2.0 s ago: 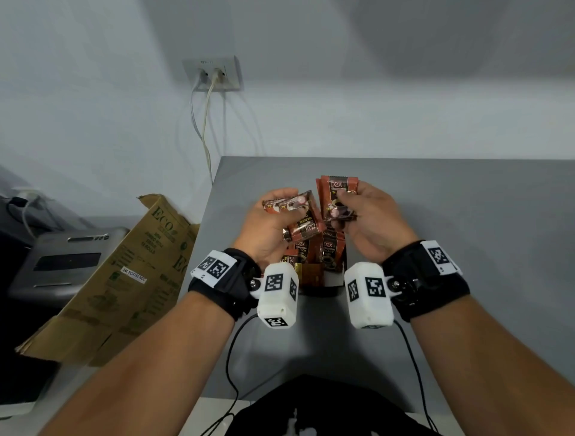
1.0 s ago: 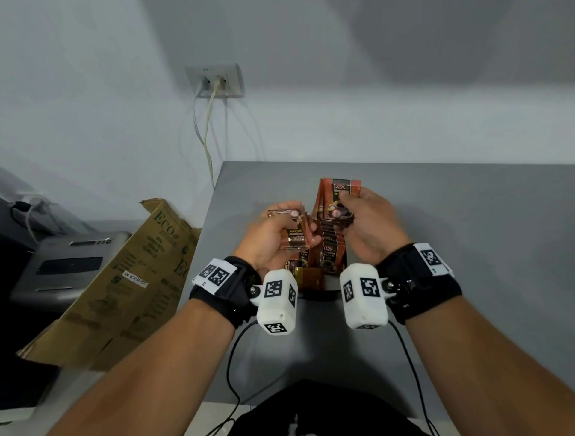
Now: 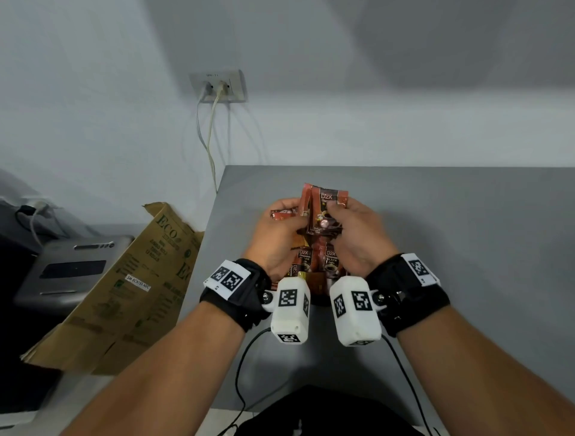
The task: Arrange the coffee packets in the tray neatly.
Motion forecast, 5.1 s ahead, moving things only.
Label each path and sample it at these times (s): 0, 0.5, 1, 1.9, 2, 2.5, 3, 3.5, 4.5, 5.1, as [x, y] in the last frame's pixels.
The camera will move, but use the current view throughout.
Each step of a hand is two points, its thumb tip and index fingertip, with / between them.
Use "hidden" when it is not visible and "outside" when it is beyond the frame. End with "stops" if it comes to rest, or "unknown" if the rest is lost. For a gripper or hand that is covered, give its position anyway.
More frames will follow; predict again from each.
bunch of red coffee packets: [286, 215] [285, 210] [284, 212] [292, 212] [291, 217] [299, 216] [293, 219] [278, 223] hidden hidden
bunch of red coffee packets: [323, 209] [323, 213] [313, 231] [332, 210] [326, 208] hidden hidden hidden hidden hidden
red coffee packet: hidden hidden hidden hidden hidden hidden hidden [311, 222] [341, 242] [328, 257]
left hand: [306, 222]/[308, 206] [300, 209]/[300, 205] [292, 209]/[291, 202] [292, 228]/[284, 208] [297, 233]/[297, 212] [316, 220]/[324, 219] [307, 226]/[310, 205] [307, 224]/[290, 200] [311, 275]/[321, 270] [309, 283]/[316, 284]
right hand: [330, 205]/[317, 203] [324, 205]/[318, 201] [310, 233]/[303, 229] [330, 215]/[324, 209] [324, 213]/[320, 203] [303, 235]/[309, 178] [285, 243]/[290, 189] [324, 214]/[320, 212] [357, 238]/[354, 237] [341, 264]/[335, 260]

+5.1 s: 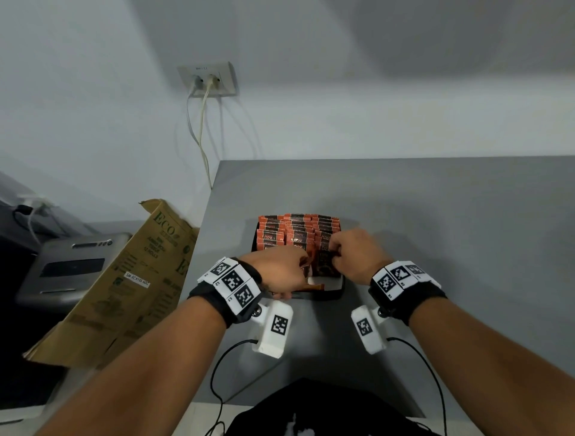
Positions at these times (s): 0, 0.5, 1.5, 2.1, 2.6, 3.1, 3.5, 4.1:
stack of red coffee packets: hidden hidden hidden [282, 265] [270, 263] [271, 261] [268, 260] [264, 261]
left hand: [303, 280]/[310, 280] [296, 286]/[303, 288] [270, 268]/[283, 257] [265, 275]/[280, 257] [258, 272]/[268, 261] [257, 270]/[265, 259] [264, 275]/[269, 256] [265, 281]/[271, 260]
right hand: [336, 259]/[330, 255] [329, 262]/[329, 246] [303, 269]/[303, 262] [287, 281]/[290, 266] [269, 288]/[278, 264] [268, 278]/[282, 261] [285, 280]/[281, 273] [291, 275]/[279, 272]

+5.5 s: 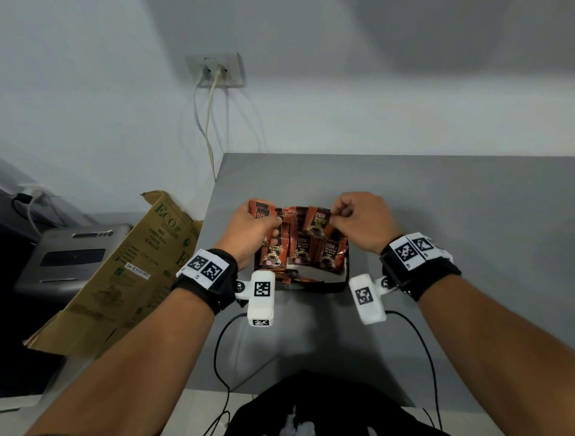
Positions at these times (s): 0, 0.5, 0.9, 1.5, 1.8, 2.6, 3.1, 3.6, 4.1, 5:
stack of red coffee packets: [266, 220] [272, 225] [277, 226] [266, 224] [260, 228] [267, 220] [274, 227] [282, 217] [261, 229] hidden
red coffee packet: [316, 222] [329, 250] hidden hidden hidden hidden hidden hidden hidden hidden
red coffee packet: hidden hidden hidden hidden hidden [317, 235] [330, 255] hidden hidden hidden
red coffee packet: hidden hidden hidden hidden hidden hidden hidden [304, 219] [299, 250] hidden
left hand: [280, 223]/[275, 213] [284, 227]/[284, 218] [290, 237]/[290, 219] [276, 224]/[271, 216] [266, 235]/[267, 223] [283, 219]/[278, 210] [283, 235]/[287, 221] [309, 231]/[298, 212] [271, 234]/[267, 226] [254, 263]/[258, 252]
right hand: [332, 219]/[331, 219] [342, 252]/[335, 246] [331, 239]/[333, 228] [319, 228]/[307, 230] [317, 239]/[300, 238] [331, 232]/[323, 230] [336, 256]/[336, 248] [314, 218]/[312, 216] [311, 246]/[301, 244] [288, 232]/[279, 230]

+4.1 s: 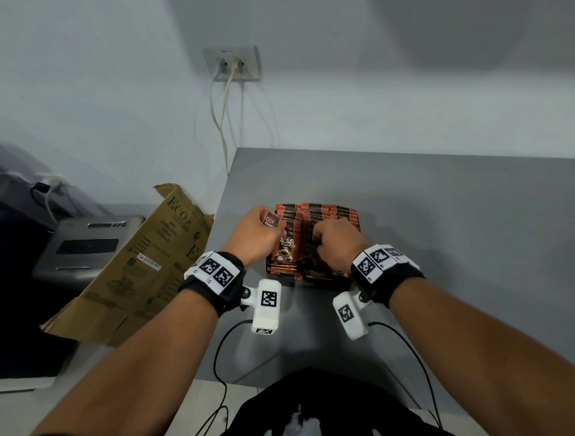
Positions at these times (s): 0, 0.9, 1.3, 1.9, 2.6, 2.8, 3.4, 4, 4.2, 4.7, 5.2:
handful of red coffee packets: hidden hidden hidden hidden [280, 263] [281, 262] [279, 262] [283, 258] [284, 255] [310, 234] [302, 203]
left hand: [284, 230]/[280, 222] [266, 259]/[271, 248] [269, 259]/[272, 252] [272, 255]/[270, 252] [277, 268]/[272, 254] [278, 268]/[273, 254] [279, 270]/[274, 254] [279, 268]/[274, 243] [280, 268]/[273, 238] [281, 257]/[280, 237] [315, 208]/[326, 197]
right hand: [324, 243]/[313, 240] [301, 228]/[292, 226] [299, 239]/[284, 233] [294, 259]/[290, 247] [282, 269]/[290, 265] [283, 270]/[289, 265] [283, 268]/[291, 267] [288, 265]/[292, 261] [292, 257]/[294, 255] [324, 234]/[318, 232] [309, 214]/[312, 212]

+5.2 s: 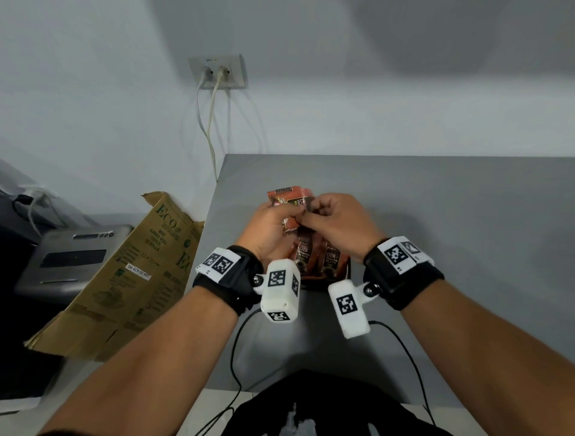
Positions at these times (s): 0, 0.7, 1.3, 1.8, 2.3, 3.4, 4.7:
handful of red coffee packets: [289, 206] [284, 212] [287, 218] [285, 218] [294, 217] [299, 223] [274, 227]
fan of red coffee packets: hidden [319, 193] [324, 206] [323, 206] [321, 206] hidden hidden
left hand: [303, 211]/[312, 199] [296, 208]/[306, 202] [292, 211]/[304, 206] [291, 206]/[297, 208] [296, 223]/[306, 206] [314, 235]/[305, 206] [292, 231]/[289, 220]
right hand: [296, 217]/[300, 215] [321, 202]/[323, 187] [328, 208]/[324, 201] [327, 205]/[324, 199] [322, 204]/[316, 195] [316, 221]/[314, 215] [331, 271]/[322, 248]

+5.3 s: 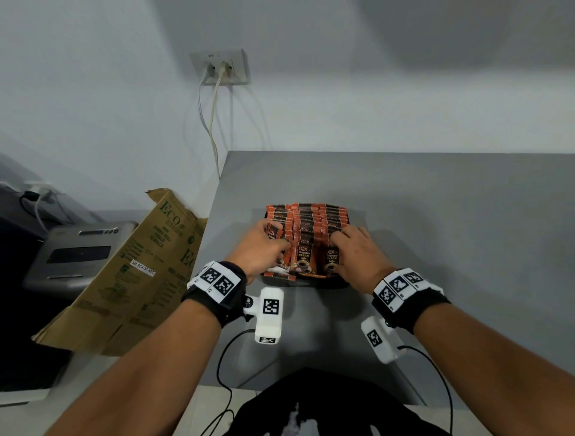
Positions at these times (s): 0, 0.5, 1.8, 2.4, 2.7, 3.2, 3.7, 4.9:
handful of red coffee packets: [274, 235] [282, 225] [260, 223] [229, 227] [238, 230] [271, 226] [274, 250] hidden
left hand: [288, 243]/[288, 229] [305, 239]/[300, 221] [287, 243]/[277, 217] [237, 238]/[245, 222] [245, 247]/[244, 241] [270, 238]/[263, 219] [255, 240]/[252, 232] [282, 223]/[282, 219]
right hand: [336, 268]/[329, 241] [314, 234]/[309, 216] [288, 225]/[282, 221] [292, 236]/[280, 237] [290, 237]/[278, 238] [287, 218]/[277, 216] [289, 247]/[279, 246] [320, 210]/[316, 210]

